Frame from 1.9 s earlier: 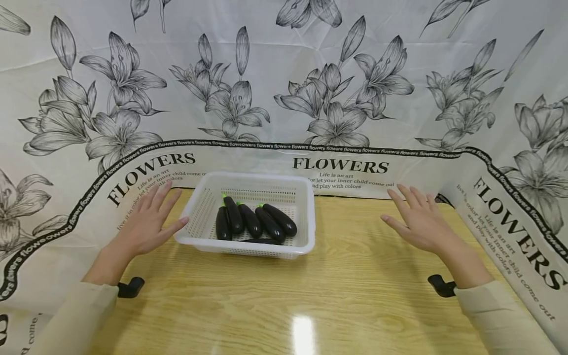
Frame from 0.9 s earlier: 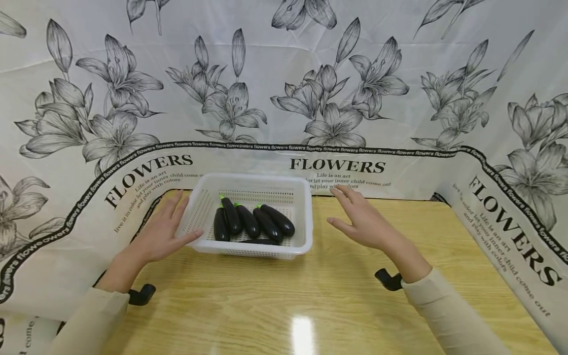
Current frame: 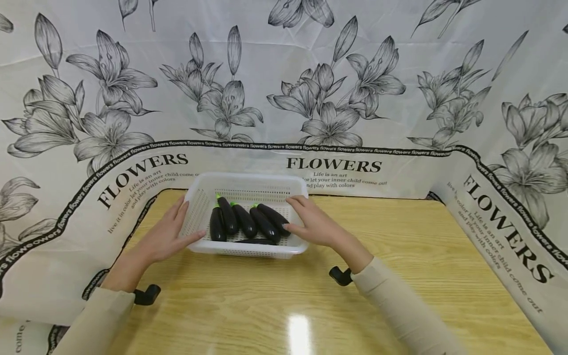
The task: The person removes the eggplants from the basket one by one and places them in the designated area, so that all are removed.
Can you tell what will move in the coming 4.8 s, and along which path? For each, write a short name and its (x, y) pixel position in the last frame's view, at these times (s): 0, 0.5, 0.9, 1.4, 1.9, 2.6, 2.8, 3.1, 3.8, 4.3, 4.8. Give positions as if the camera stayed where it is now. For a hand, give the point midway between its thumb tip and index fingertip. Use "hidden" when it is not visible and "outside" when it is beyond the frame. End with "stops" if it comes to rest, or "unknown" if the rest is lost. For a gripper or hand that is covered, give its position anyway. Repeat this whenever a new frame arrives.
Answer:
dark purple eggplant: (275, 218) (275, 218) (269, 213) (268, 211) (267, 212) (267, 208) (268, 204) (272, 202) (280, 199) (296, 198) (313, 205)
right hand: (294, 210) (282, 210) (283, 217) (285, 221) (285, 220) (284, 218) (286, 215) (288, 211) (293, 203) (309, 205) (325, 208)

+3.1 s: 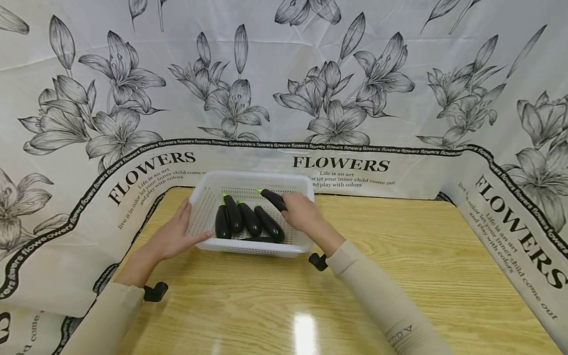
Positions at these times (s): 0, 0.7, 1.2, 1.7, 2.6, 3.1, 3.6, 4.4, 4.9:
dark purple eggplant: (277, 201) (286, 198) (302, 197) (318, 204) (336, 219) (335, 225) stops
right hand: (293, 210) (299, 202) (315, 204) (330, 208) (345, 225) (344, 229) (342, 230) (347, 224) (350, 223)

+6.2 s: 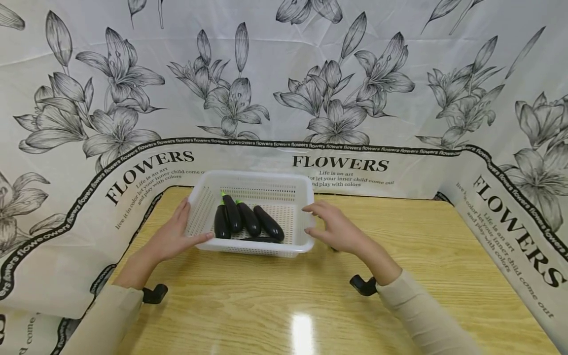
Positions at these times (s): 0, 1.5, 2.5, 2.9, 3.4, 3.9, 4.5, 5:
dark purple eggplant: (269, 223) (263, 218) (266, 215) (266, 215) (265, 212) (269, 205) (277, 202) (285, 199)
right hand: (313, 219) (269, 223) (281, 226) (283, 229) (282, 224) (284, 218) (290, 211) (296, 204)

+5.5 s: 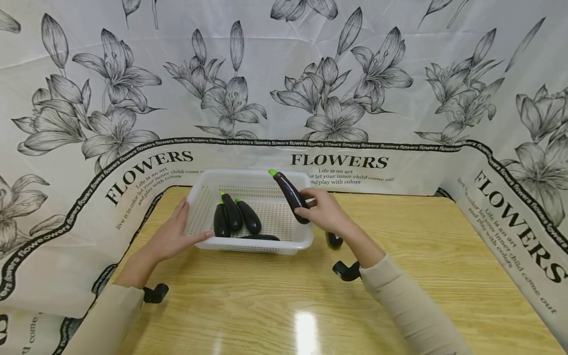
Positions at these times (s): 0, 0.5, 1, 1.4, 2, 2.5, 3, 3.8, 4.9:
dark purple eggplant: (292, 195) (304, 197) (316, 200) (329, 203) (346, 211) (350, 219) (349, 222) (348, 225) (344, 223)
right hand: (305, 201) (316, 203) (330, 206) (342, 207) (358, 214) (361, 222) (360, 224) (360, 224) (345, 215)

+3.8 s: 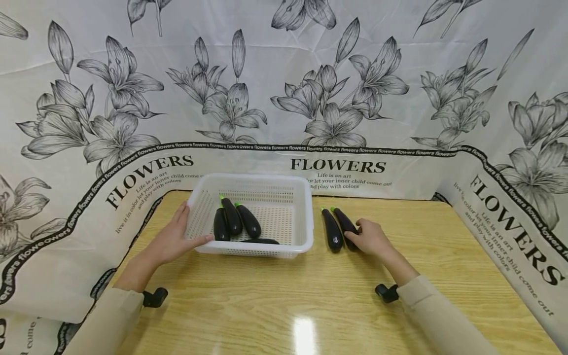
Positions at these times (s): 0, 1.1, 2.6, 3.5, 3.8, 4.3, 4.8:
dark purple eggplant: (347, 228) (332, 227) stops
dark purple eggplant: (260, 242) (260, 242) (260, 242) (250, 239) (247, 234) (255, 227) (266, 215)
right hand: (359, 228) (344, 218) (270, 236) (269, 239) (269, 235) (276, 229) (286, 219)

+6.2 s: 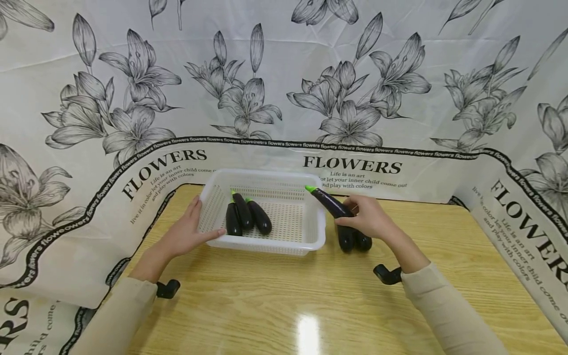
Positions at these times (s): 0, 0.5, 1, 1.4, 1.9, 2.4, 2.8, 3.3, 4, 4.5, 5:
dark purple eggplant: (331, 204) (352, 209) (370, 216) (376, 221) (377, 226) (376, 228) stops
right hand: (347, 214) (366, 216) (381, 222) (388, 228) (389, 233) (386, 233) (388, 231) (388, 233) (390, 233) (395, 232) (392, 229)

